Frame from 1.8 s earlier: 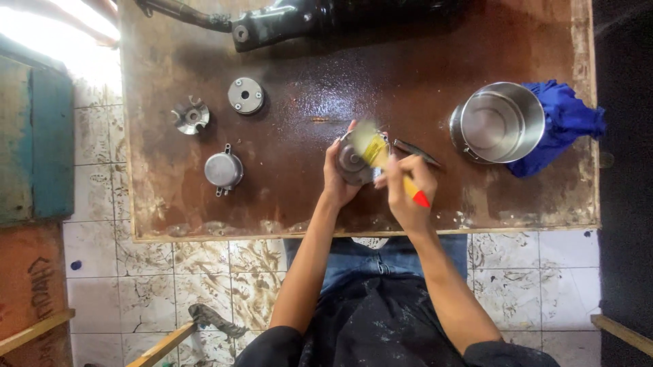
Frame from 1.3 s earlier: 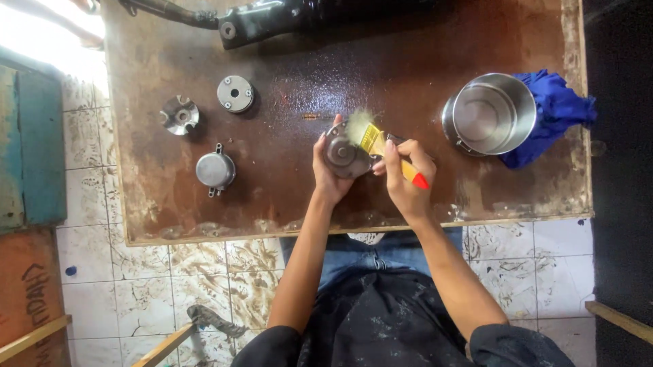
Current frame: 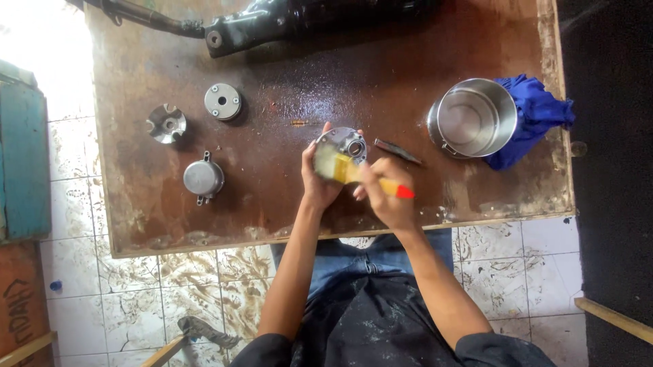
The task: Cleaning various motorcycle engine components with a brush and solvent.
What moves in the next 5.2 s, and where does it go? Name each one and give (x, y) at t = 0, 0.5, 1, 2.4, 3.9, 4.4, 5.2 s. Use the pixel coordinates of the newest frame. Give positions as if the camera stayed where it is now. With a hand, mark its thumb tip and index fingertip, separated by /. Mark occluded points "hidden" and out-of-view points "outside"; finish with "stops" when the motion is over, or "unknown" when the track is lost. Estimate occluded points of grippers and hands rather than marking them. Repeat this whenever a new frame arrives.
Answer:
round silver engine cover: (340, 154) (341, 152) (338, 159) (328, 147) (336, 147) (338, 150) (333, 148)
yellow paintbrush with red tip: (362, 175) (366, 172) (381, 159) (372, 187) (361, 184) (369, 177) (370, 175)
left hand: (313, 144)/(330, 119) (313, 142)/(331, 118) (313, 145)/(330, 124) (299, 138)/(317, 111) (303, 135)/(326, 108) stops
right hand: (366, 166)/(368, 178) (370, 166)/(372, 177) (375, 160)/(378, 173) (374, 184)/(378, 193) (361, 181)/(364, 187) (367, 175)/(369, 183) (368, 173)/(370, 178)

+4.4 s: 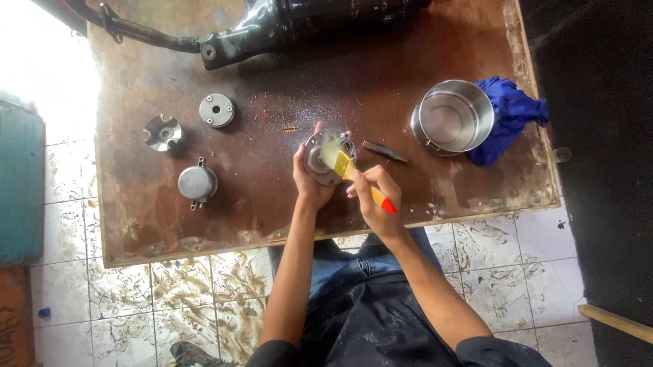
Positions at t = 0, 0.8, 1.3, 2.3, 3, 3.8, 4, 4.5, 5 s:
yellow paintbrush with red tip: (358, 178) (360, 177) (361, 172) (378, 168) (366, 175) (362, 179) (360, 183) (372, 173) (371, 175)
right hand: (356, 176)/(359, 185) (358, 174)/(360, 180) (357, 169)/(359, 177) (377, 165)/(377, 170) (367, 168)/(368, 177) (366, 172)/(368, 179) (363, 175)/(366, 183) (372, 170)/(376, 180) (369, 172)/(371, 182)

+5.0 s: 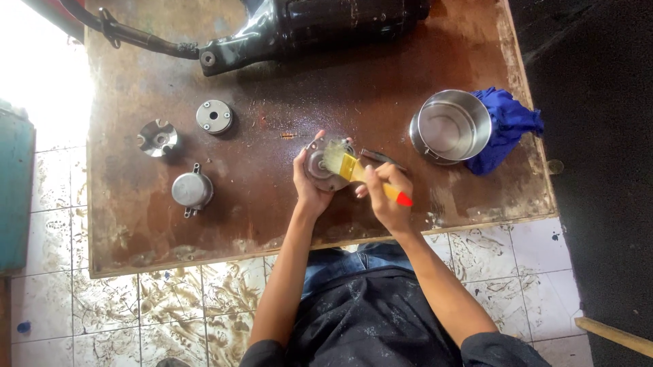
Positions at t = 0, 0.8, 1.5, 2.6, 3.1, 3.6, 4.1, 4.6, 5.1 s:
yellow paintbrush with red tip: (367, 178) (374, 177) (362, 198) (374, 159) (370, 163) (360, 183) (374, 194) (357, 193) (353, 190)
right hand: (365, 175)/(367, 185) (372, 174)/(371, 184) (363, 189)/(367, 199) (380, 153)/(379, 162) (366, 159)/(368, 172) (354, 180)/(357, 189) (367, 193)/(370, 202) (351, 195)/(355, 200) (351, 184)/(354, 190)

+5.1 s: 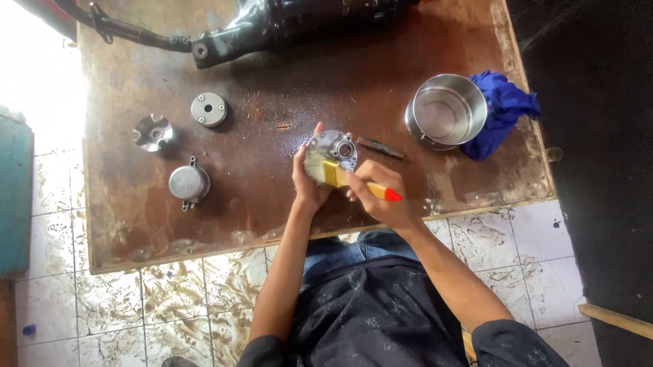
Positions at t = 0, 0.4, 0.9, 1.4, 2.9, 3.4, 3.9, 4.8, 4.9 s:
yellow paintbrush with red tip: (353, 181) (378, 156) (371, 161) (362, 180) (364, 160) (365, 170) (378, 182) (443, 135) (390, 166)
left hand: (302, 147)/(321, 123) (307, 146)/(323, 124) (304, 147)/(320, 124) (298, 145)/(315, 121) (301, 144)/(322, 124) (291, 145)/(317, 122) (287, 145)/(306, 120) (288, 138)/(315, 118) (290, 140)/(315, 121)
right hand: (350, 175)/(354, 181) (373, 157)/(378, 168) (362, 165)/(364, 173) (356, 178)/(363, 187) (365, 156)/(368, 164) (358, 176)/(360, 184) (366, 185)/(370, 194) (461, 127)/(454, 138) (397, 159)/(398, 166)

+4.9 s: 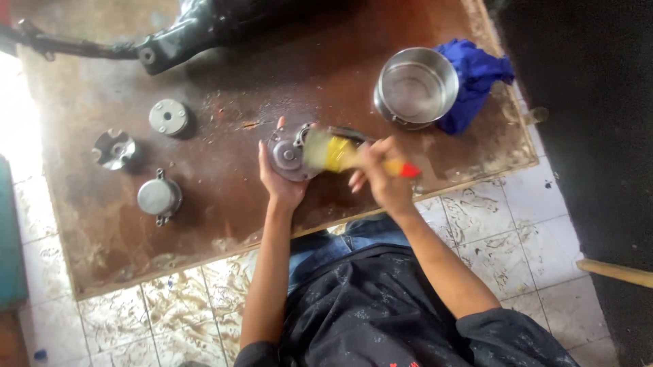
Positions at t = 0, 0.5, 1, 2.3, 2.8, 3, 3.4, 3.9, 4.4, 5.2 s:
round silver engine cover: (295, 153) (288, 151) (300, 156) (305, 157) (302, 158) (303, 156) (299, 157) (303, 160) (307, 160) (299, 149)
yellow paintbrush with red tip: (361, 159) (341, 184) (331, 164) (330, 169) (322, 190) (326, 184) (328, 179) (329, 186) (335, 171) (349, 173)
left hand: (258, 143)/(283, 119) (252, 146)/(275, 118) (267, 148)/(287, 121) (269, 148)/(294, 122) (265, 148)/(292, 121) (270, 146)/(294, 120) (266, 147)/(288, 120) (269, 147)/(297, 121) (269, 147)/(305, 132) (288, 144)/(280, 135)
right hand: (367, 150)/(369, 157) (336, 183)/(341, 191) (326, 164)/(333, 173) (321, 164)/(329, 173) (323, 179)/(330, 187) (329, 171)/(336, 180) (325, 172)/(330, 180) (328, 176)/(336, 184) (332, 172)/(338, 180) (340, 174)/(347, 181)

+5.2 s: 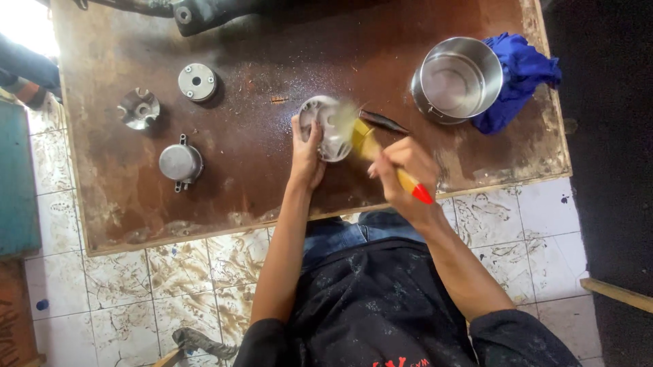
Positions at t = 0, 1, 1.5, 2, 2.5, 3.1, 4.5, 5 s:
round silver engine cover: (325, 128) (340, 125) stops
yellow paintbrush with red tip: (384, 158) (362, 155) (361, 148) (374, 133) (363, 148) (360, 154) (366, 158) (500, 116)
left hand: (316, 122)/(307, 112) (303, 120)/(321, 109) (305, 120)/(334, 114) (308, 119)/(337, 112) (303, 120)/(335, 115) (303, 122)/(327, 115) (305, 121)/(330, 114) (304, 117)/(334, 107)
right hand: (374, 158)/(379, 165) (364, 147)/(367, 155) (362, 143)/(365, 152) (367, 138)/(370, 147) (360, 142)/(363, 150) (359, 146)/(361, 152) (372, 147)/(376, 155) (506, 103)/(501, 117)

